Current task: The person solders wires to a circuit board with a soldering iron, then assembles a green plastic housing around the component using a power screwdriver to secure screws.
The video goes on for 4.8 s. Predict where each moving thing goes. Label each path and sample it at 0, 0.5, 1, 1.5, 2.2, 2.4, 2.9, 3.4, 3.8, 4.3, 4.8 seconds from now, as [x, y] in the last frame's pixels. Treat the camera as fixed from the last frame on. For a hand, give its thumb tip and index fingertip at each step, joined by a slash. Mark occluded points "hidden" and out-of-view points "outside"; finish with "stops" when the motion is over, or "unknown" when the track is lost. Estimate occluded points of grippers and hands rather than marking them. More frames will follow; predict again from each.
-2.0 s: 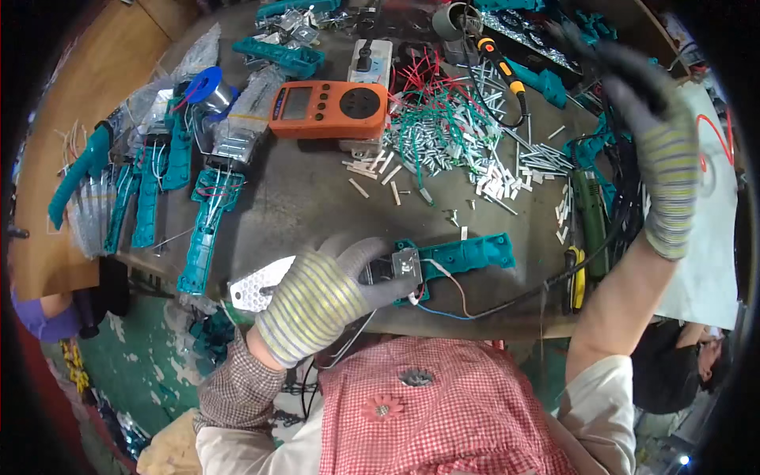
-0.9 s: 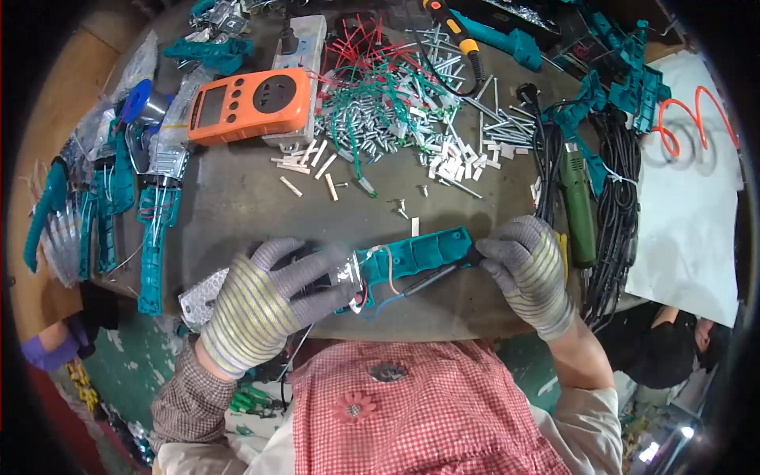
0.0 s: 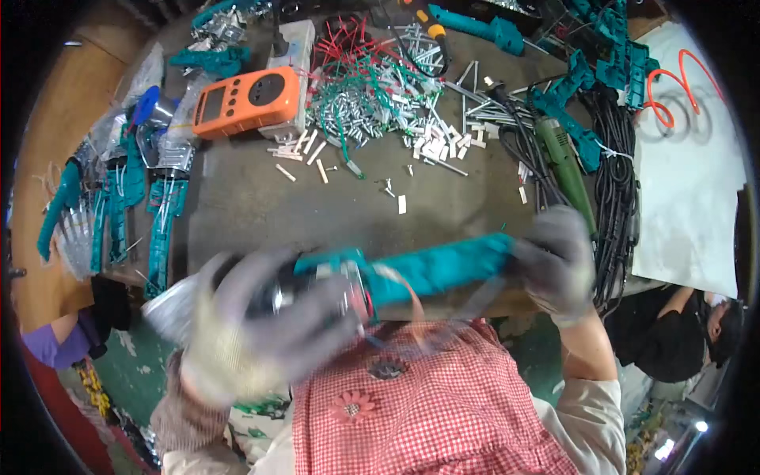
teal tool body with bubble-wrapped heating plate: [327, 291] [328, 269] stops
black power cord: [534, 172] [524, 163] [525, 164] [523, 162] [525, 156] [528, 157] [523, 155] [520, 157] [516, 155] [516, 156] [522, 159]
left hand: [314, 328]/[343, 313] [317, 295]/[342, 281] [318, 297]/[342, 280] [318, 298]/[341, 279] [322, 299]/[346, 284] [320, 302]/[347, 288] [320, 299]/[346, 281] [323, 298]/[349, 279] [324, 299]/[349, 282] [322, 299]/[348, 281] [359, 295]/[359, 221]
right hand: [511, 266]/[508, 253] [480, 254]/[471, 238] [481, 252]/[470, 235] [483, 253]/[475, 237] [484, 249]/[477, 238] [484, 251]/[480, 242] [468, 252]/[463, 236] [431, 254]/[425, 239] [406, 259]/[383, 248] [401, 273]/[379, 266] [392, 288]/[383, 275]

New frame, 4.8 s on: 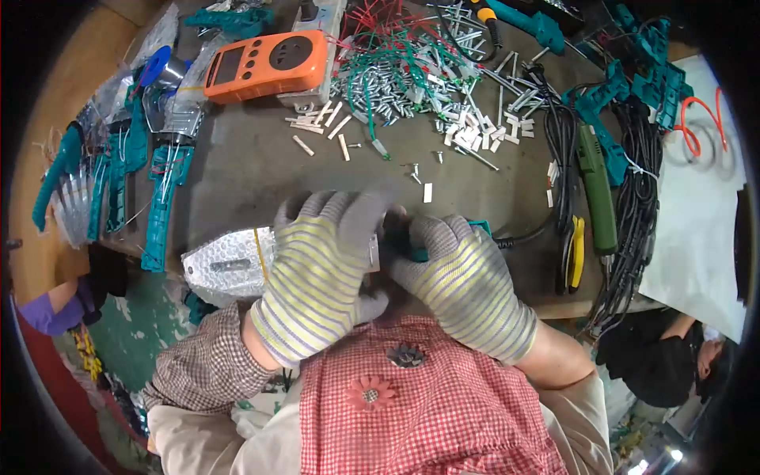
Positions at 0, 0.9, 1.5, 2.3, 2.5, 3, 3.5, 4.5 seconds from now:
teal tool body with bubble-wrapped heating plate: [347, 252] [344, 249] [344, 248] [357, 246] [356, 249] [357, 246] [359, 246] [334, 260]
teal plastic housing cover: [603, 93] [603, 93] [603, 93] [603, 93] [610, 82] [659, 143] [642, 168] [403, 256]
left hand: [377, 285]/[390, 206] [372, 287]/[383, 235] [380, 280]/[383, 250] [369, 276]/[382, 247] [375, 276]/[390, 247] [370, 279]/[382, 248] [376, 276]/[388, 247] [362, 286]/[382, 196]
right hand: [412, 281]/[405, 266] [402, 269]/[405, 260] [428, 259]/[413, 233] [599, 125]/[599, 121] [602, 92]/[623, 97] [667, 176]/[650, 136] [629, 193]/[610, 147] [423, 268]/[421, 224]

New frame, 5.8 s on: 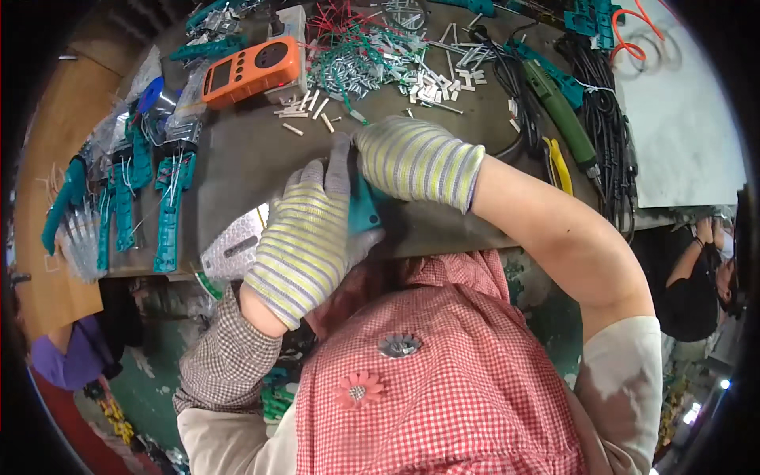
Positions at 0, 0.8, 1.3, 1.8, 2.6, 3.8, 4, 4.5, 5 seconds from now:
teal tool body with bubble-wrapped heating plate: [332, 214] [325, 213] [321, 210] [331, 219] [319, 225] stops
teal plastic housing cover: [374, 199] [379, 195] [380, 194] [378, 203] [391, 196] stops
long silver screw: hidden hidden hidden hidden hidden [394, 162] [385, 167] [367, 177] [367, 177]
left hand: [365, 235]/[340, 137] [362, 245]/[330, 180] [361, 251]/[335, 160] [366, 252]/[346, 148] [416, 126]/[425, 112] [379, 182]/[397, 154] [371, 173]/[382, 164] [375, 146]/[379, 131] [325, 198]/[342, 182]
right hand: [375, 173]/[372, 166] [391, 145]/[397, 145] [389, 161]/[392, 161] [379, 168]/[390, 169] [473, 69]/[467, 67] [414, 222]/[416, 215] [404, 225]/[414, 213] [427, 104]/[418, 92] [470, 146]/[460, 131]

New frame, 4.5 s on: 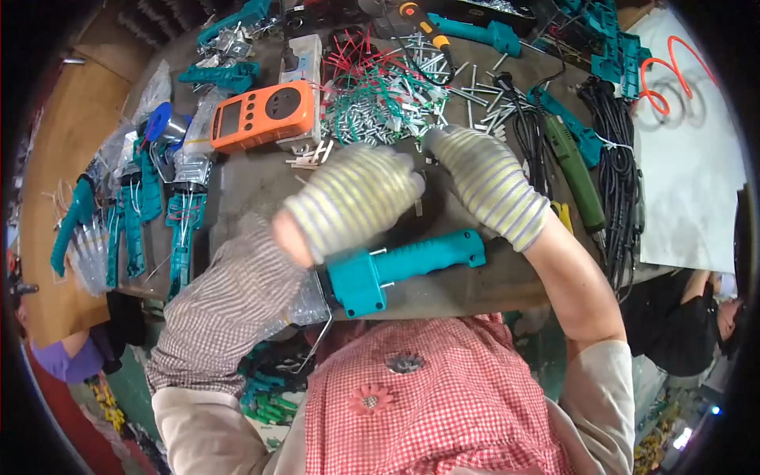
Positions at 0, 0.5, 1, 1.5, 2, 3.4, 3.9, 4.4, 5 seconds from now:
teal tool body with bubble-wrapped heating plate: [328, 290] [328, 290] [328, 290] [328, 290] [332, 288] [337, 269] [334, 271] [337, 272] [341, 270]
teal plastic housing cover: [398, 265] [398, 265] [398, 265] [398, 265] [397, 263] [410, 256] stops
green power screwdriver: [575, 172] [575, 172] [575, 172] [575, 172] [575, 172] [618, 233] [590, 205] [603, 261] [600, 269]
left hand: [385, 206]/[391, 191] [335, 266]/[352, 252] [335, 186]/[338, 175] [341, 287]/[345, 270] [338, 310]/[342, 287] [443, 270]/[456, 232] [445, 272]/[442, 242] [447, 276]/[441, 249] [447, 274]/[444, 243]
right hand: [441, 164]/[432, 149] [480, 221]/[471, 206] [489, 258]/[481, 244] [429, 173]/[412, 162] [396, 318]/[368, 302] [629, 281]/[586, 124] [541, 249]/[525, 149] [533, 285]/[542, 161] [559, 338]/[549, 221]

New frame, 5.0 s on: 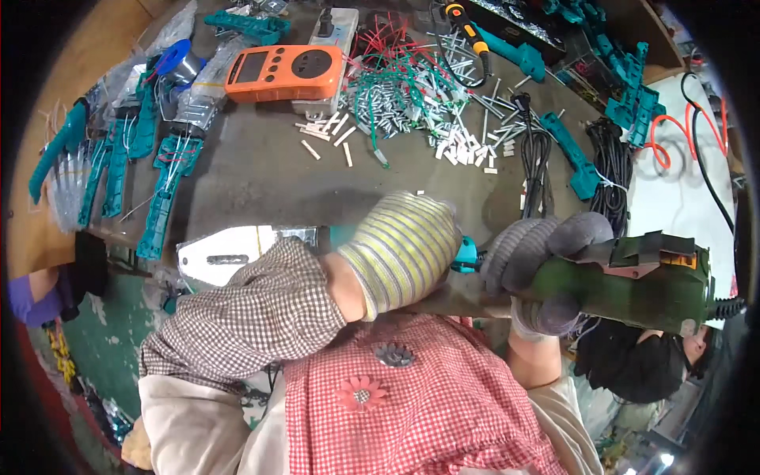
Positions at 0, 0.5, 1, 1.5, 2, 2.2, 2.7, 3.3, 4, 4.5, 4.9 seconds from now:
teal tool body with bubble-wrapped heating plate: [329, 247] [348, 227] [324, 254] [330, 251] [338, 248] [345, 248] [342, 261] [336, 260] [358, 263] [362, 257] [359, 256]
teal plastic housing cover: [401, 249] [433, 209] [410, 228] [413, 225] [419, 220] [425, 221] [418, 248] [410, 250] [431, 256] [438, 245] [436, 243]
green power screwdriver: [612, 283] [646, 360] [550, 298] [546, 261] [521, 322] [514, 338] [522, 217] [506, 208] [543, 230] [560, 196] [570, 221]
left hand: [437, 272]/[439, 241] [464, 221]/[462, 198] [350, 275]/[392, 227] [353, 276]/[392, 226] [360, 274]/[398, 225] [361, 270]/[400, 225] [359, 284]/[401, 257] [362, 277]/[402, 256] [353, 297]/[363, 218] [347, 291]/[360, 216] [340, 291]/[359, 216]
right hand: [560, 344]/[562, 235] [600, 398]/[635, 224] [463, 360]/[464, 235] [478, 345]/[468, 180] [414, 393]/[406, 297] [412, 402]/[409, 285] [414, 231]/[409, 149] [448, 312]/[423, 170] [615, 373]/[516, 120] [690, 283]/[596, 133] [644, 211]/[620, 177]

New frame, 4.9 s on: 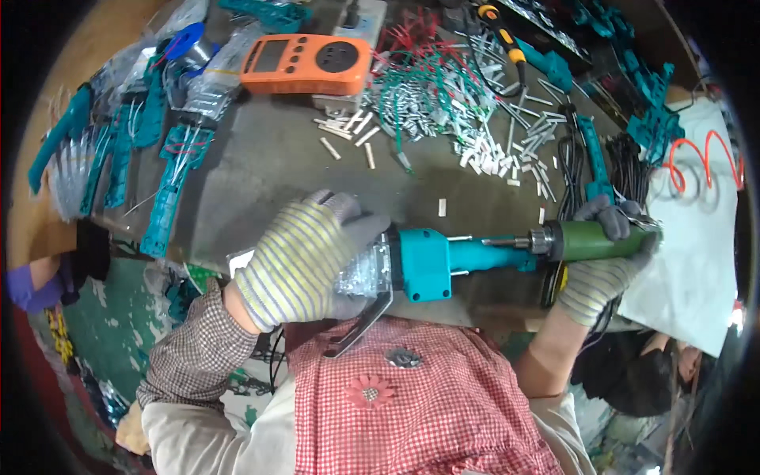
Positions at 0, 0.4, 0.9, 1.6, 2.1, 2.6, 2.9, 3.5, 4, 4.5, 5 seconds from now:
green power screwdriver: [588, 240] [573, 239] [567, 234] [557, 220] [558, 220] [563, 207] [578, 279] [566, 278] [567, 273] [558, 271] [559, 264]
left hand: [354, 298]/[378, 222] [355, 297]/[374, 220] [360, 300]/[377, 221] [367, 300]/[389, 220] [367, 302]/[392, 221] [363, 299]/[391, 219] [364, 293]/[382, 215] [363, 292]/[383, 216] [361, 295]/[385, 215] [364, 302]/[396, 212] [369, 300]/[397, 211]
right hand: [661, 239]/[642, 202] [641, 234]/[619, 210] [634, 222]/[606, 201] [605, 193]/[594, 184] [604, 193]/[594, 183] [623, 192]/[589, 158] [644, 277]/[628, 245] [629, 274]/[605, 244] [614, 274]/[614, 239] [600, 272]/[608, 257] [604, 264]/[609, 252]

